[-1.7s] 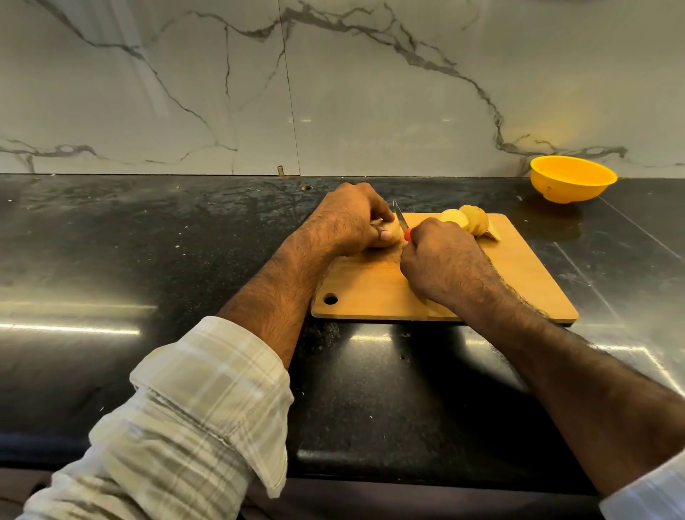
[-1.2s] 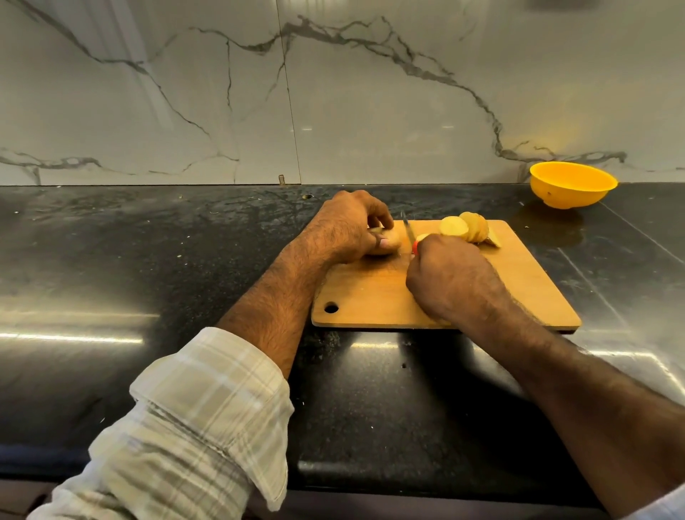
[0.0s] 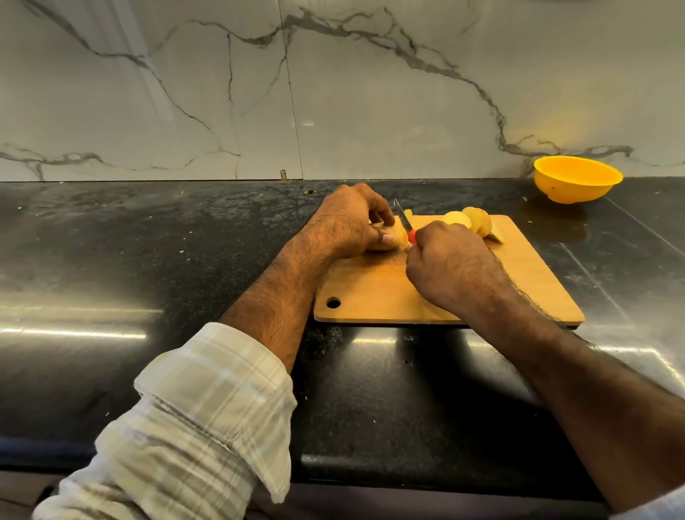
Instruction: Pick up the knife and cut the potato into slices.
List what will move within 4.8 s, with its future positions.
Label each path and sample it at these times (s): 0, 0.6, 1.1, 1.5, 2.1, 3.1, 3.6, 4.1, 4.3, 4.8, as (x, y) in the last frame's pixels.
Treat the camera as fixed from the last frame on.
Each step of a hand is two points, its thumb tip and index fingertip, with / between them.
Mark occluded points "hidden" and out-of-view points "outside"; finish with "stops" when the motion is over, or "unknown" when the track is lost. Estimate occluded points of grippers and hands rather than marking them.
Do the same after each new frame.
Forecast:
small knife with red handle: (407, 224) (408, 253) (399, 225) (401, 225) (411, 242) (407, 230) (398, 224) (398, 254) (403, 253) (397, 227)
right hand: (410, 251)/(417, 242) (408, 267)/(414, 260) (402, 252)/(411, 243) (403, 253)/(413, 243) (414, 267)/(424, 260) (409, 254)/(418, 251) (406, 250)/(412, 247) (400, 268)/(401, 262) (406, 263)/(411, 259) (400, 249)/(407, 246)

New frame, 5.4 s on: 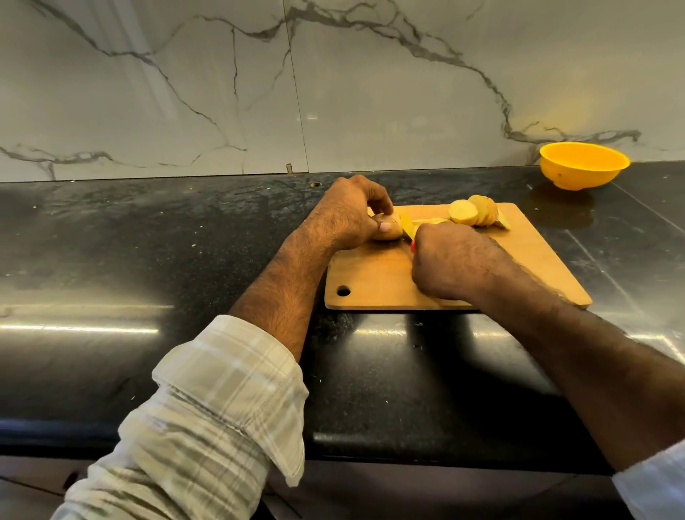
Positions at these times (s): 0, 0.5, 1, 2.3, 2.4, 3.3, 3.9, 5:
small knife with red handle: (412, 242) (403, 216) (403, 246) (406, 221) (399, 218) (397, 216) (398, 248) (394, 225)
right hand: (414, 261)/(418, 249) (405, 243)/(414, 234) (404, 261)/(409, 251) (412, 243)/(421, 239) (405, 240)/(413, 235) (400, 237)/(409, 237) (401, 262)/(404, 250) (397, 243)/(406, 237)

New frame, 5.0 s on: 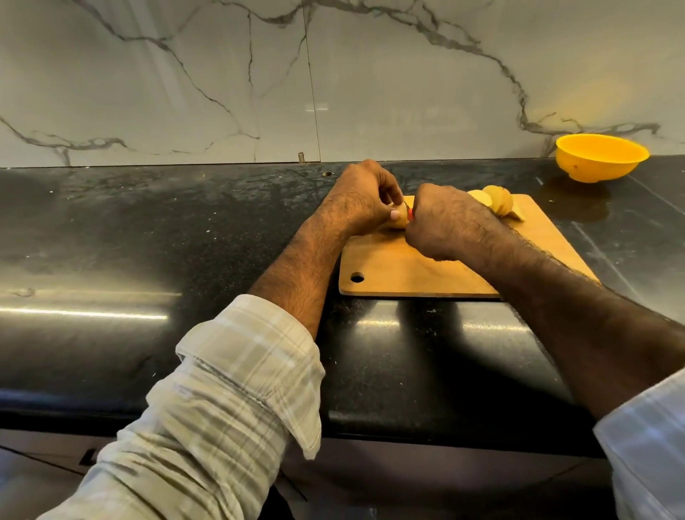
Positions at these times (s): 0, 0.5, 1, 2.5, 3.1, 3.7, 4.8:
small knife with red handle: (410, 212) (419, 214) (404, 207) (407, 220) (419, 231) (423, 226) (431, 223)
potato: (399, 215) (403, 214) (397, 215) (397, 217) (395, 211) (379, 212) (391, 215)
left hand: (397, 212)/(399, 203) (393, 212)/(396, 201) (393, 214)/(397, 203) (395, 212)/(395, 201) (402, 219)/(388, 199) (386, 222)/(380, 197) (398, 215)/(393, 202)
right hand: (413, 231)/(421, 225) (422, 233)/(434, 226) (405, 220)/(416, 216) (409, 235)/(415, 229) (422, 247)/(426, 235) (429, 240)/(439, 233) (440, 236)/(449, 227)

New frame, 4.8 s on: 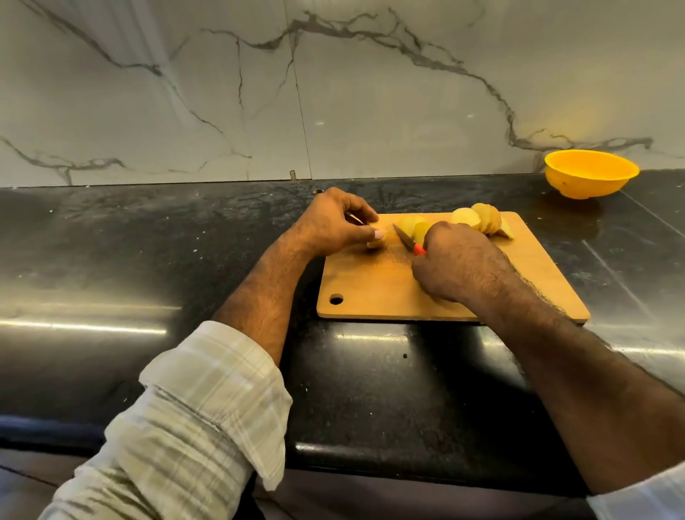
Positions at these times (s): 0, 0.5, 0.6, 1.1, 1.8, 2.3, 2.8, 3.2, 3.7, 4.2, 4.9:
small knife with red handle: (411, 243) (396, 240) (410, 238) (407, 242) (391, 231) (389, 232) (394, 254) (391, 233) (389, 230) (392, 244) (390, 231)
right hand: (419, 257)/(429, 248) (401, 253)/(408, 240) (414, 253)/(422, 242) (410, 260)/(420, 231) (395, 247)/(400, 226) (394, 248)/(393, 231) (395, 263)/(392, 246) (395, 247)/(397, 229) (392, 249)/(393, 227) (392, 254)/(391, 236) (392, 242)/(397, 228)

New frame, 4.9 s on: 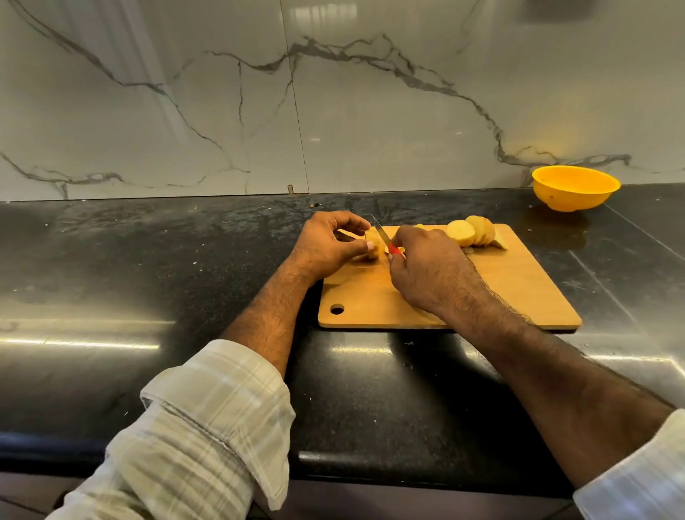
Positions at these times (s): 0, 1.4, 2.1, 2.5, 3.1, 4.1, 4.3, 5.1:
small knife with red handle: (389, 242) (383, 236) (391, 263) (389, 247) (380, 238) (383, 252) (385, 263) (398, 256)
right hand: (391, 253)/(395, 240) (386, 252)/(385, 235) (399, 271)/(390, 256) (394, 260)/(394, 247) (381, 252)/(382, 236) (385, 264)/(380, 248) (383, 271)/(379, 256) (405, 271)/(403, 254)

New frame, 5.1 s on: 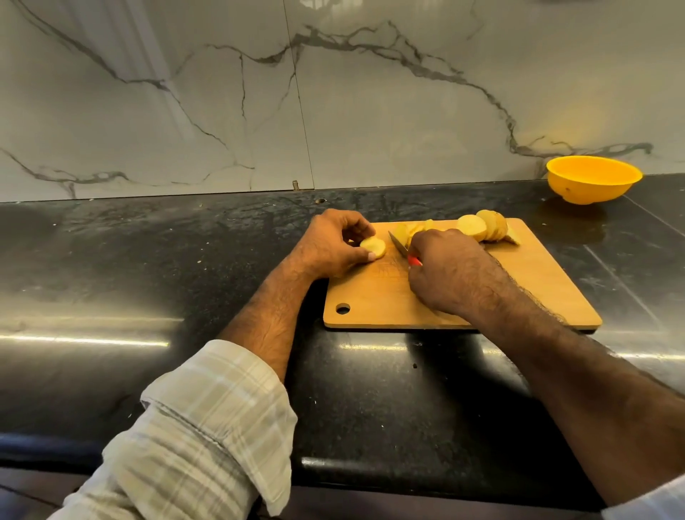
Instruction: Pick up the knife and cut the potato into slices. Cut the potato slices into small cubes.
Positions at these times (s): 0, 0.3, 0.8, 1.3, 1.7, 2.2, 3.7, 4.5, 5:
small knife with red handle: (406, 253) (414, 251) (415, 249) (422, 249) (406, 246) (399, 251) (392, 250) (388, 254) (386, 250)
potato: (372, 248) (377, 248) (392, 249) (388, 247) (380, 248) stops
left hand: (374, 255)/(371, 234) (381, 254)/(375, 233) (393, 254)/(390, 236) (382, 249)/(380, 238) (395, 252)/(381, 238) (380, 251)/(377, 235) (380, 250)/(379, 236) (375, 249)/(377, 236) (377, 250)/(373, 241)
right hand: (413, 269)/(411, 250) (422, 268)/(425, 254) (422, 266)/(426, 247) (424, 265)/(428, 244) (409, 261)/(410, 241) (402, 266)/(402, 244) (393, 270)/(392, 252) (391, 272)/(393, 253) (390, 265)/(391, 254)

